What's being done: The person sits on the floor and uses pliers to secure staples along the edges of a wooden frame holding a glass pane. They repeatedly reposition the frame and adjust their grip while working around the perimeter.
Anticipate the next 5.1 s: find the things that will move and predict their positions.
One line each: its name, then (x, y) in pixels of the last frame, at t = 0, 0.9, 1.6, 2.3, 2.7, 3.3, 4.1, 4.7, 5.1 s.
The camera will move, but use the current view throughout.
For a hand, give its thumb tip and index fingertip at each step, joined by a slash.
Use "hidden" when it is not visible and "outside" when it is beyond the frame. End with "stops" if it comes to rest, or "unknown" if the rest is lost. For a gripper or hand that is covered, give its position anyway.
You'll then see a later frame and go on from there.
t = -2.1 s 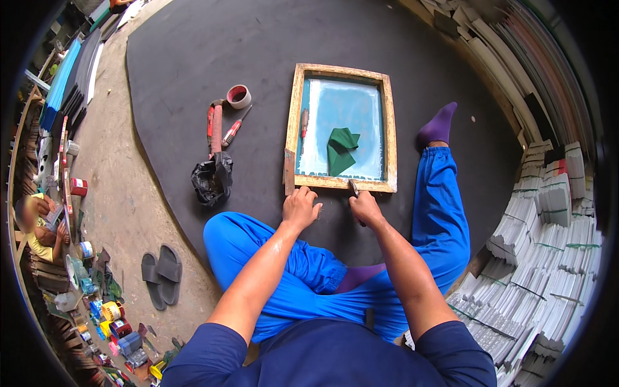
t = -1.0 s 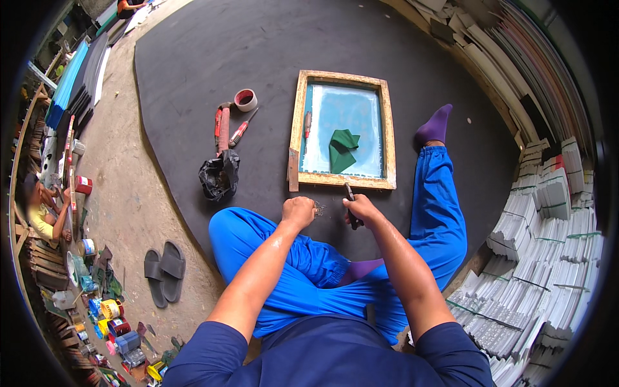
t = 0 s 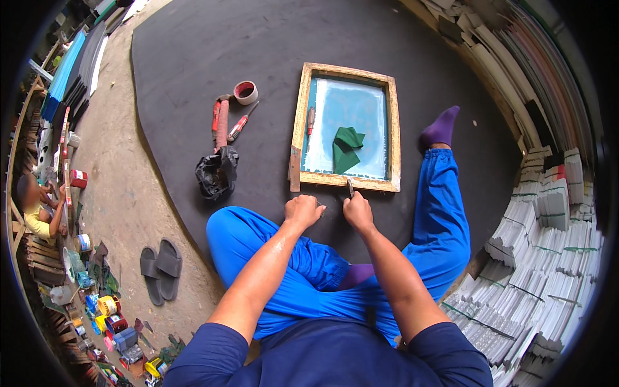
black-handled metal pliers: (352, 194) (336, 221) (352, 195) (347, 197) (334, 215) (357, 197) (357, 197) (350, 193) (336, 211)
left hand: (324, 207)/(313, 209) (319, 202)/(318, 200) (318, 211)/(308, 210) (319, 205)/(314, 200) (321, 203)/(322, 200) (321, 217)/(310, 214) (327, 212)/(315, 210) (323, 209)/(311, 209) (322, 205)/(324, 197)
right hand: (349, 199)/(353, 199) (331, 223)/(328, 220) (344, 195)/(348, 196) (342, 201)/(344, 200) (331, 223)/(332, 224) (352, 191)/(350, 194) (350, 196)/(352, 203) (347, 196)/(352, 199) (334, 219)/(338, 217)

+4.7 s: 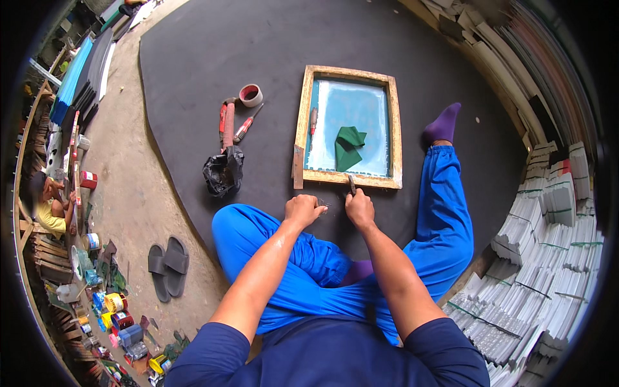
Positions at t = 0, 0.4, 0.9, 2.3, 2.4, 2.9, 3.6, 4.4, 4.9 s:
black-handled metal pliers: (353, 192) (339, 209) (352, 204) (351, 190) (342, 203) (345, 205) (351, 193) (337, 204) (340, 218)
left hand: (326, 208)/(315, 208) (325, 203)/(327, 196) (323, 210)/(317, 207) (324, 200)/(321, 194) (325, 201)/(324, 195) (322, 206)/(317, 204) (327, 211)/(318, 209) (322, 198)/(323, 191) (322, 200)/(321, 198)
right hand: (350, 195)/(355, 197) (337, 217)/(342, 216) (346, 204)/(348, 207) (348, 195)/(352, 197) (340, 209)/(343, 208) (337, 205)/(340, 210) (341, 187)/(347, 198) (335, 210)/(339, 211) (335, 221)/(334, 221)

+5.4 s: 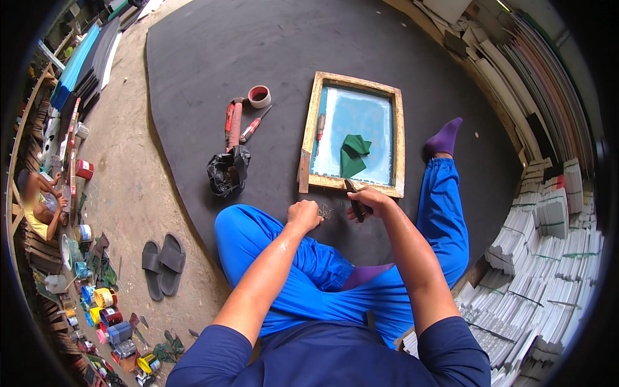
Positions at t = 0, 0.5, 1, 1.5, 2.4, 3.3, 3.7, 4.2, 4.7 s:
black-handled metal pliers: (355, 198) (355, 197) (346, 202) (342, 221) (349, 197) (336, 213) (345, 216) (352, 196) (353, 196)
left hand: (322, 220)/(313, 216) (326, 218)/(316, 215) (325, 208)/(321, 204) (325, 205)/(325, 204) (327, 216)/(317, 212) (324, 202)/(323, 196) (323, 205)/(321, 204) (322, 217)/(313, 213) (327, 214)/(316, 212)
right hand: (349, 194)/(351, 201) (346, 201)/(349, 204) (343, 206)/(346, 208) (336, 223)/(337, 225) (342, 199)/(345, 206) (333, 219)/(335, 222) (338, 218)/(340, 220) (345, 192)/(348, 201) (344, 195)/(349, 204)

